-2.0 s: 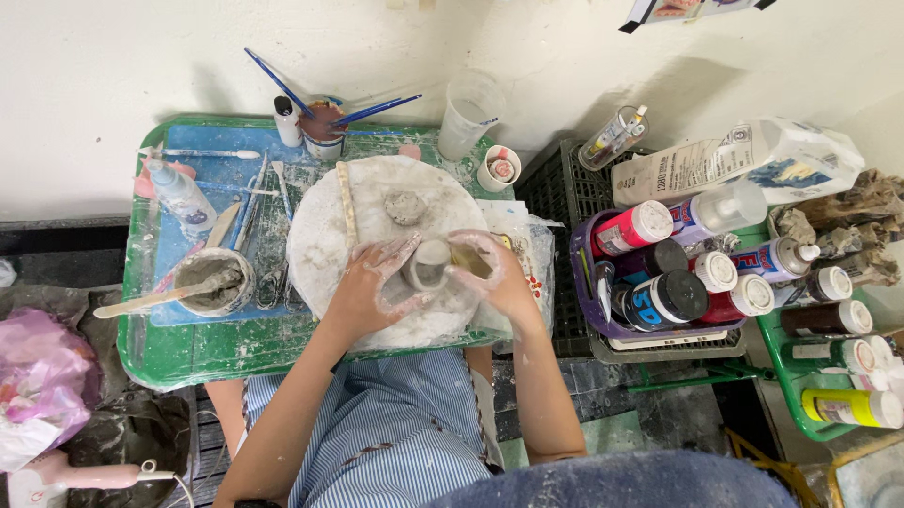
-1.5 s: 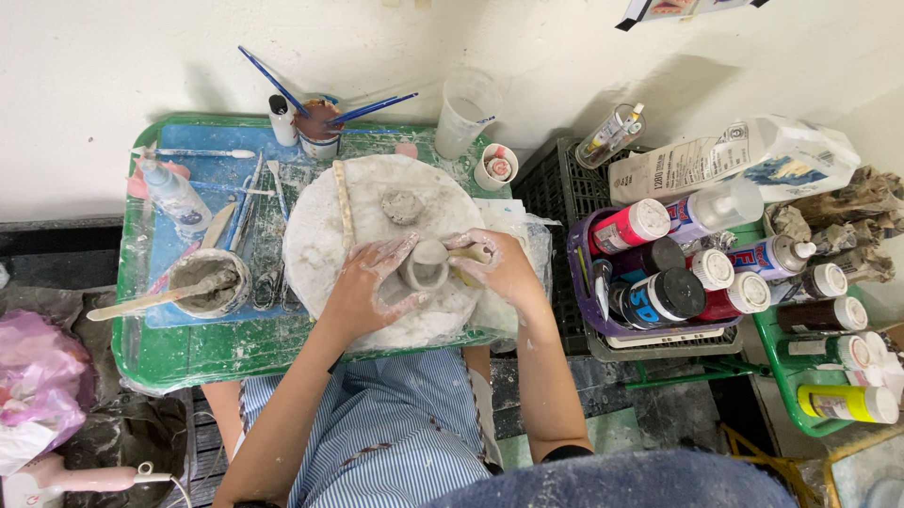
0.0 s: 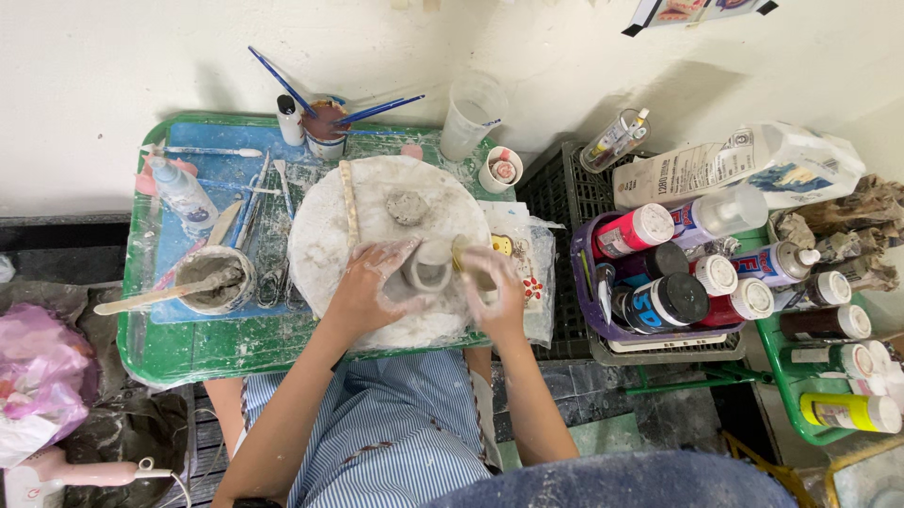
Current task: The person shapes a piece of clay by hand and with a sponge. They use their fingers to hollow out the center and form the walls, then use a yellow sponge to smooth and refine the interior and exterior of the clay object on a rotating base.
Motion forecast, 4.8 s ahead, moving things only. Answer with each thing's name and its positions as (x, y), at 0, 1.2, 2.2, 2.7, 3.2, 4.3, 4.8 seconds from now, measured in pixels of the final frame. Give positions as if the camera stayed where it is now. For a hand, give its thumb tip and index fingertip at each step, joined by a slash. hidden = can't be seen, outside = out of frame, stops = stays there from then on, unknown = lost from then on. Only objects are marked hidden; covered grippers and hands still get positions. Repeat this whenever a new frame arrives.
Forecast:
small hollow clay pot: (429, 267) (430, 265) (431, 266) (429, 269) (416, 273) (383, 268) (383, 269)
yellow sponge: (468, 264) (467, 267) (465, 284) (462, 286) (458, 291) (464, 291) (416, 288)
left hand: (423, 303)/(415, 239) (415, 300)/(414, 249) (416, 304)/(417, 255) (420, 311)/(422, 250) (373, 273)/(371, 220) (403, 307)/(382, 230) (402, 313)/(379, 235)
right hand: (465, 274)/(465, 255) (460, 242)/(445, 231) (448, 282)/(452, 249) (444, 286)/(455, 246) (451, 288)/(455, 256) (455, 289)/(465, 261) (429, 303)/(427, 294)

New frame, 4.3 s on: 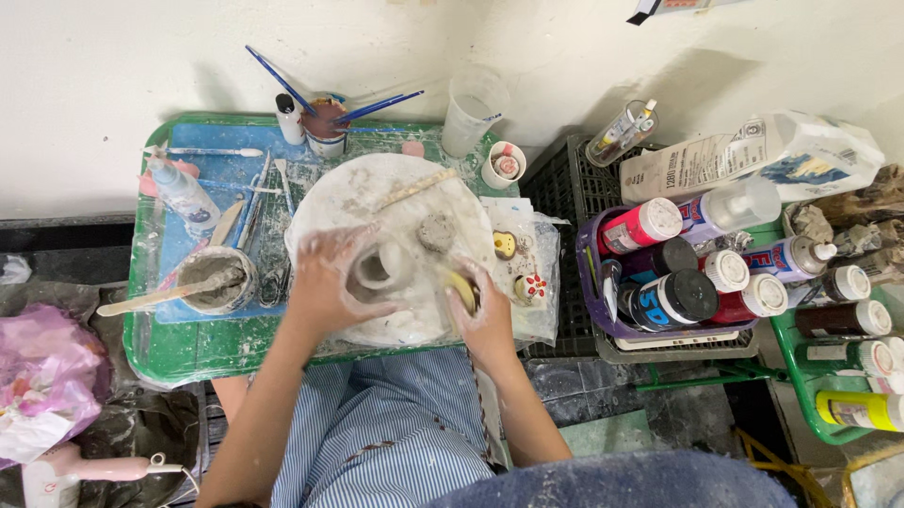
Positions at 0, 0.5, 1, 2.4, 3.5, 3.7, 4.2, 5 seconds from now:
yellow sponge: (459, 291) (410, 288) (394, 300) (391, 317) (428, 285) stops
left hand: (397, 307)/(375, 230) (397, 313)/(371, 236) (390, 314)/(376, 242) (390, 337)/(368, 242) (391, 308)/(366, 241) (391, 310)/(367, 240) (391, 312)/(365, 240) (404, 293)/(391, 240)
right hand: (449, 289)/(460, 260) (425, 302)/(422, 293) (408, 317)/(386, 306) (406, 328)/(387, 315) (422, 278)/(426, 272) (422, 273)/(421, 259) (426, 283)/(427, 262) (432, 300)/(412, 278)

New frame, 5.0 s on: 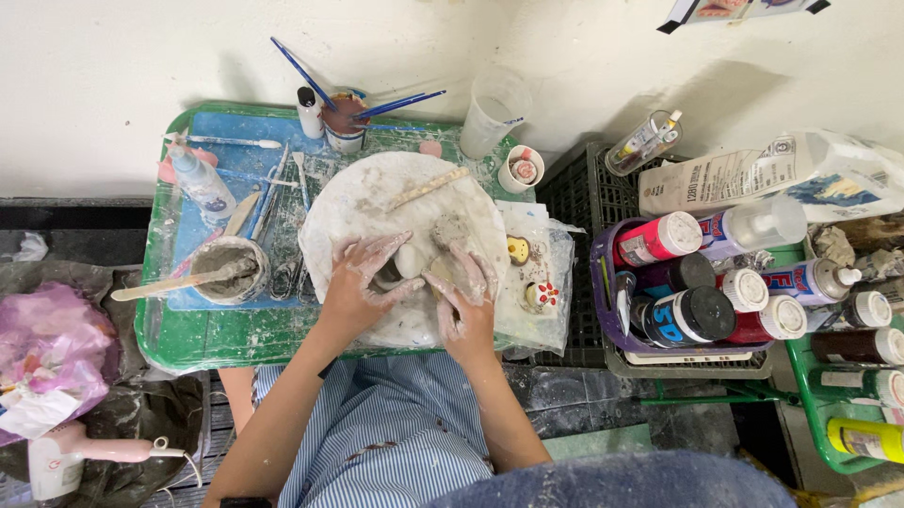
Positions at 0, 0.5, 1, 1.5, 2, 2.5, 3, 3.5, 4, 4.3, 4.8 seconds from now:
yellow sponge: (442, 279) (438, 280) (436, 285) (439, 290) (427, 292) stops
left hand: (418, 287)/(407, 234) (418, 287)/(407, 233) (399, 286)/(404, 235) (394, 276)/(399, 234) (392, 297)/(393, 275) (373, 288)/(389, 269) (368, 289)/(386, 270) (368, 281)/(369, 252) (406, 263)/(396, 239) (409, 246)/(396, 233) (371, 269)/(375, 231)
right hand: (445, 296)/(426, 273) (449, 294)/(428, 270) (445, 297)/(439, 262) (432, 301)/(434, 265) (410, 298)/(423, 249) (395, 270)/(408, 238) (396, 274)/(408, 233) (438, 234)/(429, 212) (410, 283)/(410, 244) (409, 285)/(409, 250) (405, 282)/(412, 235)

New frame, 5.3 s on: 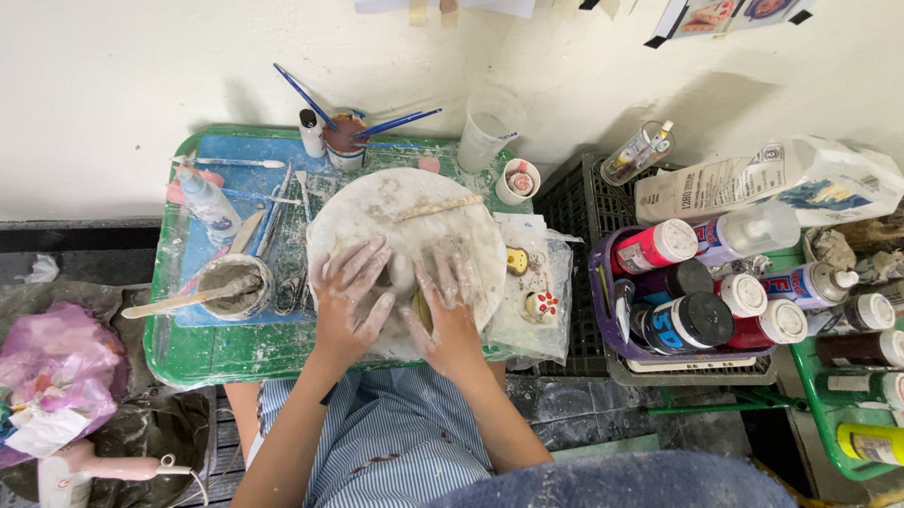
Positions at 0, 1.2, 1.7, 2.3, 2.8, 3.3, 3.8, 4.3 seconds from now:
left hand: (391, 299)/(385, 252) (395, 306)/(376, 242) stops
right hand: (406, 313)/(417, 264) (391, 281)/(386, 247) (387, 289)/(385, 248) (402, 263)/(385, 242) (404, 282)/(398, 247) (398, 299)/(398, 242) (407, 310)/(397, 242) (407, 289)/(403, 241)

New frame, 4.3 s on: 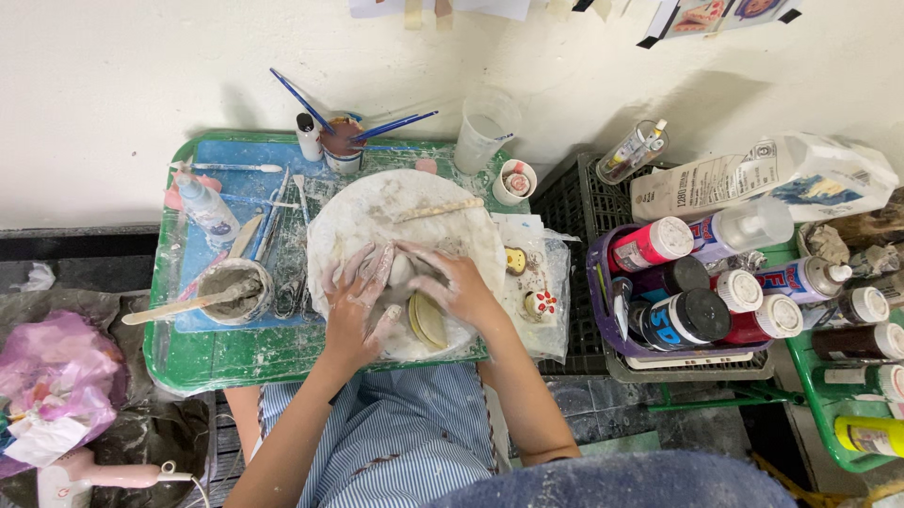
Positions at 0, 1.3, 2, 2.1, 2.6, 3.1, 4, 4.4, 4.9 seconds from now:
small hollow clay pot: (400, 272) (401, 273) (404, 276) (405, 276) (404, 276) (403, 278) (398, 281) (419, 284) (426, 284)
yellow sponge: (427, 319) (427, 319) (427, 319) (427, 319) (427, 319) (427, 319) (427, 319) (427, 319) (467, 286)
left hand: (397, 311)/(390, 255) (403, 311)/(393, 255) (409, 312)/(397, 255) (409, 310)/(397, 254) (409, 310)/(395, 254) (402, 312)/(394, 255) (392, 320)/(368, 264) (416, 319)/(405, 266) (417, 321)/(411, 271)
right hand: (405, 288)/(400, 241) (409, 288)/(400, 250) (446, 243)/(429, 226) (433, 272)/(420, 244) (417, 298)/(415, 261) (411, 313)/(422, 269) (408, 322)/(431, 269) (433, 310)/(449, 259) (445, 273)/(433, 254)

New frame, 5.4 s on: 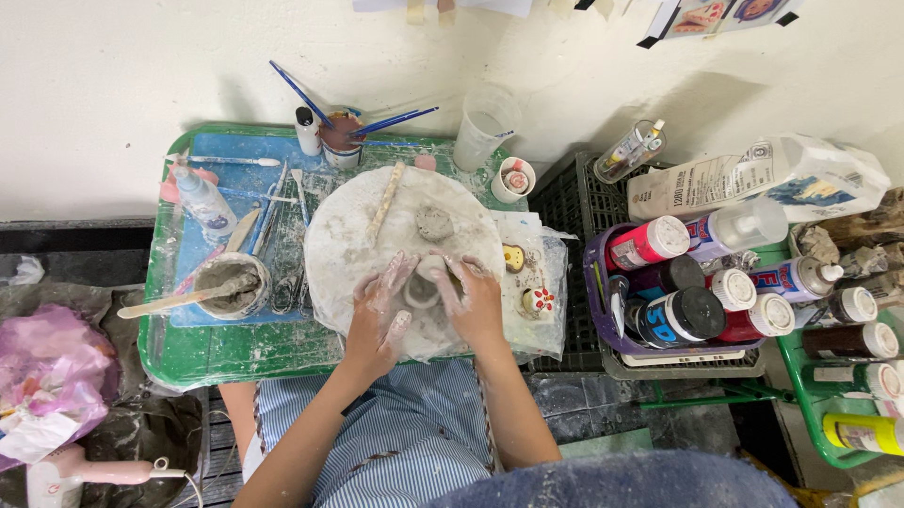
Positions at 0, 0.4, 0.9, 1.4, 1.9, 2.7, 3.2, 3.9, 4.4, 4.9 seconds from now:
small hollow clay pot: (425, 279) (426, 281) (424, 281) (423, 282) (425, 283) (382, 259) stops
yellow sponge: (459, 279) (461, 276) (457, 271) (467, 268) (466, 268) (402, 315) stops
left hand: (408, 317)/(401, 265) (413, 322)/(394, 260) (414, 327)/(394, 260) (417, 331)/(397, 267) (420, 331)/(398, 266) (404, 278)/(395, 238) (401, 288)/(401, 250) (397, 295)/(403, 242) (399, 285)/(404, 243) (381, 246)/(392, 202)
right hand: (433, 274)/(437, 254) (432, 287)/(438, 253) (420, 287)/(434, 241) (448, 254)/(449, 233) (444, 261)/(445, 251) (427, 301)/(425, 279) (441, 290)/(442, 280) (441, 289)/(440, 279) (443, 288)/(442, 277) (451, 284)/(449, 274)

